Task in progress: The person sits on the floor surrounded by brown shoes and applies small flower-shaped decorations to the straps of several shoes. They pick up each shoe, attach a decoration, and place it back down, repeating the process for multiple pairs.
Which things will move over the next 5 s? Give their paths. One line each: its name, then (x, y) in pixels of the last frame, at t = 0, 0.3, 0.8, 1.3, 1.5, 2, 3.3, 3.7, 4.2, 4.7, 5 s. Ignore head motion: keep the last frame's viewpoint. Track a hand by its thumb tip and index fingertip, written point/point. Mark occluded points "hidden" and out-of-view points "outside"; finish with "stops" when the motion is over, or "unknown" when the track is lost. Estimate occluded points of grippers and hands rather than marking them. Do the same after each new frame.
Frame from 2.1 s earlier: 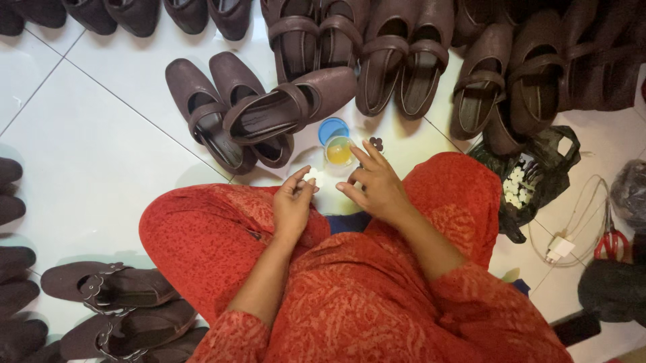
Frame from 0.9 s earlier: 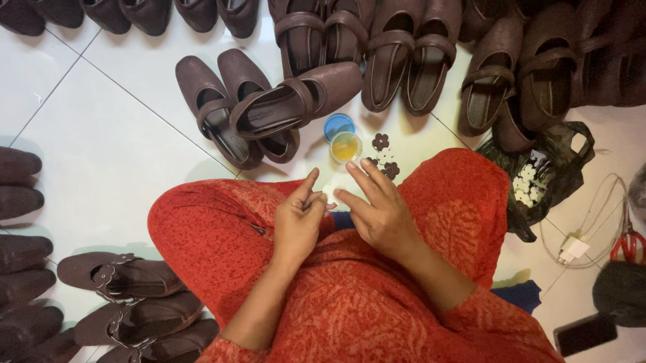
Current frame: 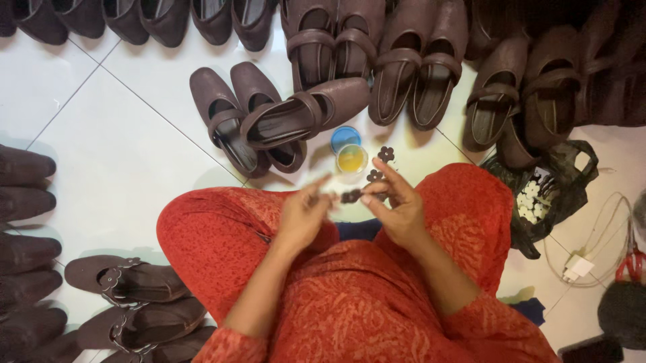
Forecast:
brown strap shoe: (307, 112) (307, 108) (331, 131) (342, 160) (342, 162) (343, 162) (325, 151) (328, 154) (335, 168) (345, 185) (337, 189)
brown flower decoration with white back: (350, 197) (356, 172) (330, 173) (337, 195) (336, 197) (339, 196) (327, 180) (328, 186) (339, 195) (345, 207) (338, 208)
left hand: (331, 196)/(330, 174) (320, 140)/(308, 114) (316, 162)/(314, 154) (305, 174)/(328, 187) (309, 174)/(328, 193) (311, 174)/(332, 191) (330, 185)/(329, 171) (333, 187)/(330, 173) (344, 200)/(337, 169) (344, 216)/(347, 179) (333, 217)/(335, 188)
right hand: (365, 201)/(376, 161) (371, 177)/(386, 138) (347, 178)/(354, 135) (354, 197)/(356, 152) (354, 197)/(355, 154) (353, 197)/(357, 152) (348, 190)/(370, 138) (340, 187)/(408, 128) (345, 195)/(368, 140) (354, 213)/(359, 146) (346, 218)/(345, 152)

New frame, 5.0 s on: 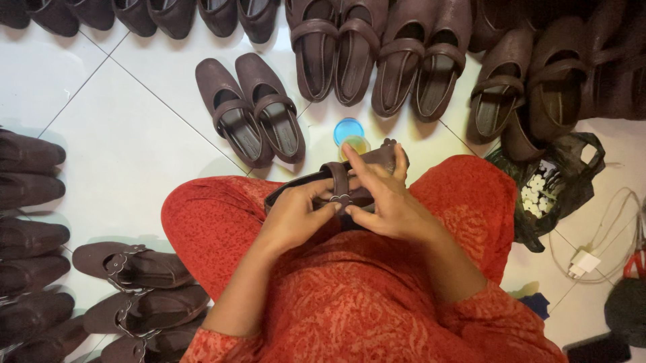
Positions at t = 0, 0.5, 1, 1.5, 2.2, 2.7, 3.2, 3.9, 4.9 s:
brown strap shoe: (340, 183) (337, 185) (336, 184) (334, 181) (322, 159) (247, 129) stops
brown flower decoration with white back: (341, 202) (337, 201) (337, 201) (336, 196) (313, 175) (279, 141) (244, 107) stops
left hand: (336, 210)/(338, 182) (332, 208)/(338, 185) (333, 207)/(337, 188) (331, 202)/(335, 185) (314, 174)/(306, 161) (252, 83)/(243, 96) (319, 147)/(299, 124) (321, 158)/(330, 163) (323, 164)/(322, 154)
right hand: (349, 212)/(349, 146) (345, 206)/(346, 145) (338, 215)/(343, 148) (333, 208)/(345, 140) (419, 141)/(465, 102) (375, 179)/(385, 127) (385, 167)/(397, 119) (345, 173)/(354, 148) (349, 185)/(363, 167)

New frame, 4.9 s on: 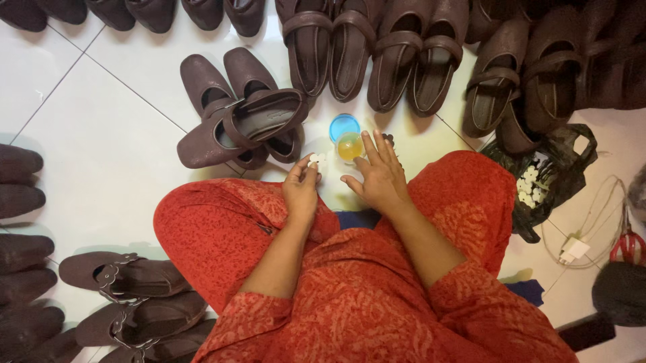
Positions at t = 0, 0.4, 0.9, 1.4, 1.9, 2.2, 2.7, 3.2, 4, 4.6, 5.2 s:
brown strap shoe: (240, 128) (240, 128) (240, 128) (240, 128) (240, 128) (240, 128) (238, 123) (257, 125) (313, 163) stops
brown flower decoration with white back: (318, 161) (319, 161) (335, 169) (335, 167) (332, 167) (339, 175) (324, 161) (309, 162) (332, 182) stops
left hand: (316, 158)/(314, 148) (317, 161)/(312, 146) (334, 171)/(327, 148) (323, 170)/(316, 147) (321, 170)/(313, 148) (327, 172)/(326, 153) (250, 160)/(224, 143) (262, 148)/(257, 138) (314, 199)/(310, 176) (326, 192)/(312, 180) (325, 190)/(314, 181)
right hand: (343, 179)/(357, 160) (349, 177)/(347, 173) (353, 177)/(341, 162) (353, 181)/(338, 167) (353, 182)/(339, 169) (355, 176)/(357, 144) (339, 162)/(347, 124) (326, 161)/(323, 119) (349, 182)/(347, 135) (346, 182)/(346, 137) (334, 194)/(351, 124)

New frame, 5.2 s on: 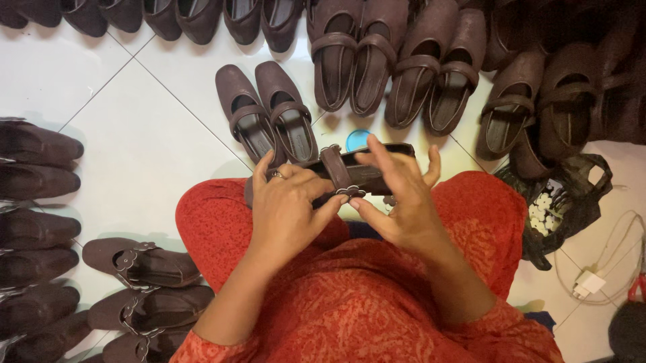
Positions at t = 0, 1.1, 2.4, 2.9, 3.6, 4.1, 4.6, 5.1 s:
brown strap shoe: (336, 173) (364, 174) (350, 186) (346, 181) (341, 182) (332, 177) (273, 109) (271, 113)
brown flower decoration with white back: (350, 193) (375, 194) (360, 205) (355, 199) (350, 201) (341, 194) (288, 123) (289, 136)
left hand: (343, 198)/(332, 189) (365, 197)/(360, 196) (353, 214)/(344, 199) (347, 206)/(342, 198) (351, 207)/(336, 197) (343, 197)/(329, 193) (288, 128)/(272, 130) (285, 147)/(269, 142)
right hand: (351, 203)/(373, 138) (371, 203)/(396, 134) (362, 220)/(385, 139) (356, 208)/(383, 133) (351, 210)/(368, 144) (344, 205)/(364, 139) (398, 196)/(424, 147) (393, 194)/(397, 152)

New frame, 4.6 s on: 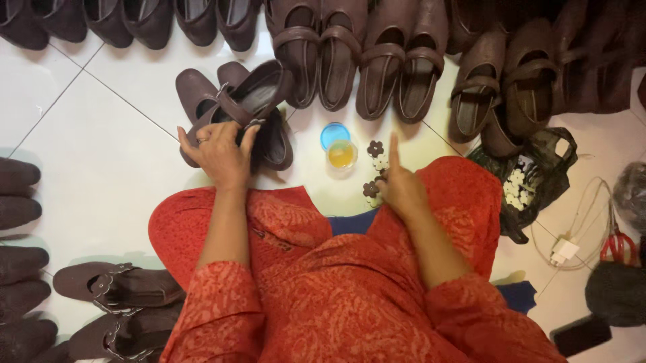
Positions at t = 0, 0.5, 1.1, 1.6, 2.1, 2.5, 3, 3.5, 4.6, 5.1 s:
brown flower decoration with white back: (254, 123) (257, 136) stops
brown flower decoration with white back: hidden hidden (368, 187) (317, 173) (306, 173) (299, 171) (300, 170) (332, 182) (320, 178) (320, 180)
left hand: (257, 127)/(240, 131) (257, 147)/(239, 144) (332, 195)/(328, 185) (317, 170)/(316, 167) (308, 170)/(300, 155) (302, 170)/(299, 157) (301, 170)/(298, 158) (325, 188)/(316, 163) (308, 181)/(296, 156) (307, 181)/(297, 157)
right hand: (377, 184)/(397, 134) (373, 183)/(372, 141) (372, 189)/(379, 137) (344, 169)/(349, 142) (328, 172)/(334, 147) (336, 178)/(347, 162) (334, 199)/(335, 195) (355, 194)/(338, 183) (380, 182)/(385, 145) (335, 182)/(364, 146)

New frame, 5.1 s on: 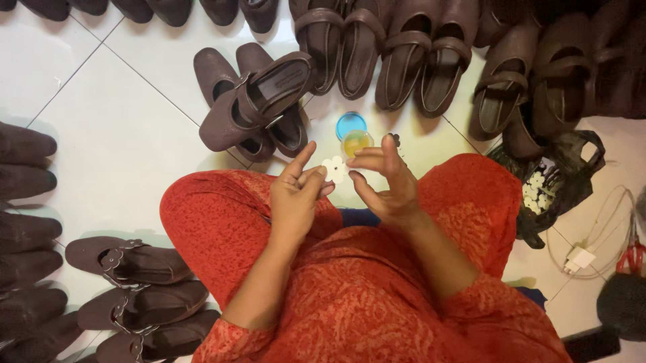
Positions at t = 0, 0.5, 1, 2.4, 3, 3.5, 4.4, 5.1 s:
brown strap shoe: (256, 101) (258, 99) (261, 102) (271, 192) (271, 193) (263, 190) (261, 192) (260, 187)
brown flower decoration with white back: (334, 169) (351, 125) (289, 131) (279, 176) (278, 177) (278, 181) (277, 202) (275, 189)
left hand: (322, 169)/(312, 145) (237, 124)/(227, 114) (254, 108)/(237, 83) (269, 158)/(260, 131) (273, 181)/(258, 130) (277, 189)/(249, 131) (280, 210)/(238, 152) (279, 196)/(245, 139)
right hand: (351, 172)/(385, 135) (372, 134)/(422, 71) (305, 129)/(317, 58) (293, 167)/(280, 116) (286, 169)/(276, 118) (291, 177)/(281, 125) (287, 205)/(287, 151) (285, 215)/(291, 140)

